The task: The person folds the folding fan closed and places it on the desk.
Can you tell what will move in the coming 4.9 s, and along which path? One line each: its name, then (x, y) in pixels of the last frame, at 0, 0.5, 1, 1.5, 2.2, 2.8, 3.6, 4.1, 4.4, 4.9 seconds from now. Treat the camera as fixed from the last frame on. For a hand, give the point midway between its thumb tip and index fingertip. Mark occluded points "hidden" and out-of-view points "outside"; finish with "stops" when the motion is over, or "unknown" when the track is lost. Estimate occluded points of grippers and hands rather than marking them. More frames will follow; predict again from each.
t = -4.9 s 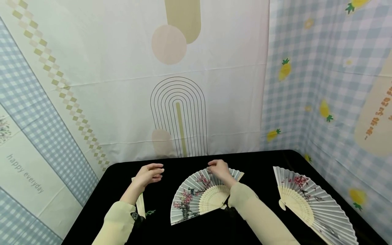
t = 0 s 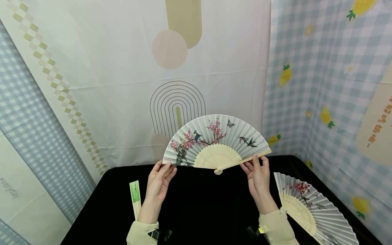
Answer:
folding fan with pink blossoms and birds: (217, 143) (216, 148) (213, 148) (211, 146) (206, 154) (204, 157) (205, 158) (204, 160) (205, 162) (205, 164)
left hand: (171, 160) (171, 160) (169, 158) (165, 157) (163, 154) (166, 155) (171, 149) (174, 148) (176, 148) (177, 148)
right hand: (257, 153) (254, 157) (252, 157) (251, 158) (244, 158) (240, 159) (237, 157) (234, 156) (232, 156) (229, 157)

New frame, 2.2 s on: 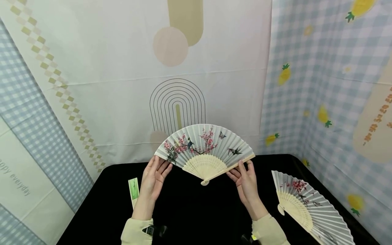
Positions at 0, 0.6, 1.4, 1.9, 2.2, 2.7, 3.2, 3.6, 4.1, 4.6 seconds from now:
folding fan with pink blossoms and birds: (205, 153) (203, 157) (203, 158) (203, 160) (204, 162) (203, 164) (204, 166) (206, 166) (204, 167) (202, 169)
left hand: (161, 154) (164, 154) (170, 148) (172, 147) (174, 147) (176, 148) (180, 148) (182, 149) stops
right hand: (242, 158) (238, 158) (235, 156) (232, 155) (230, 156) (228, 156) (228, 157) (229, 157) (225, 158) (222, 159)

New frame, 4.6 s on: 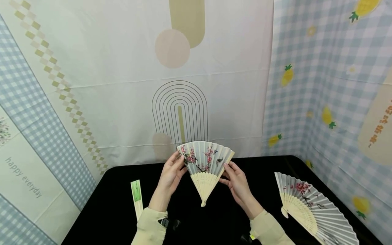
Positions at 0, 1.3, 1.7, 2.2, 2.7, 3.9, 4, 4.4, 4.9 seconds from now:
folding fan with pink blossoms and birds: (205, 171) (203, 173) (203, 173) (203, 173) (202, 175) (202, 178) stops
left hand: (185, 152) (188, 152) (189, 153) (190, 154) (191, 155) (194, 157) stops
right hand: (225, 160) (220, 161) (219, 161) (218, 162) (216, 163) (211, 165) (211, 165) stops

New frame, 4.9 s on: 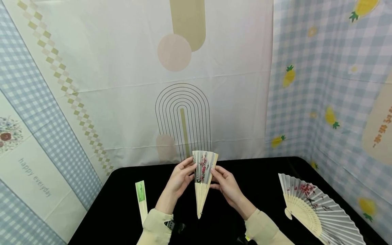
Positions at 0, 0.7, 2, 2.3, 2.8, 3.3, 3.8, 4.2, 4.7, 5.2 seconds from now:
right hand: (210, 167) (210, 169) (208, 170) (208, 170) (208, 170) (206, 177) (204, 179) (204, 179) (203, 180) (201, 185)

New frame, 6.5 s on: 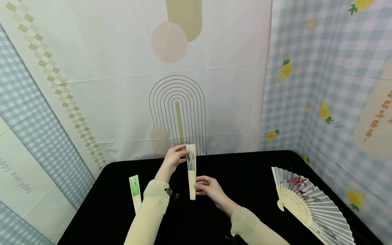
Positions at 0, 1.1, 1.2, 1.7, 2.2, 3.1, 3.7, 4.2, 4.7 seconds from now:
folding fan with pink blossoms and birds: (192, 171) (194, 177) stops
left hand: (190, 147) (193, 161) (193, 161) (191, 165) (191, 166) (201, 154) (229, 156) (249, 163) (266, 179)
right hand: (196, 181) (198, 185) (198, 186) (197, 186) (198, 187) (231, 172) (274, 166) (311, 176) (328, 188)

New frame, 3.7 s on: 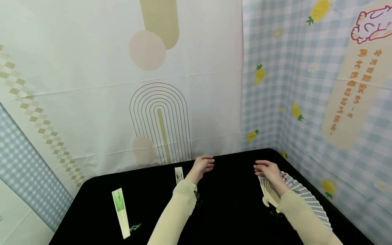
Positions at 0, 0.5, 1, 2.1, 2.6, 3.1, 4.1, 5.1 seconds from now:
gray folding fan with red blossoms: (292, 190) (292, 190) (292, 190) (292, 202) (289, 203) (288, 202) (278, 187) (253, 155)
left hand: (215, 159) (234, 164) (251, 178) (261, 188) (262, 188) (263, 188) (253, 178) (227, 153)
right hand: (257, 165) (290, 171) (305, 180) (305, 191) (308, 189) (300, 178) (292, 163) (275, 148)

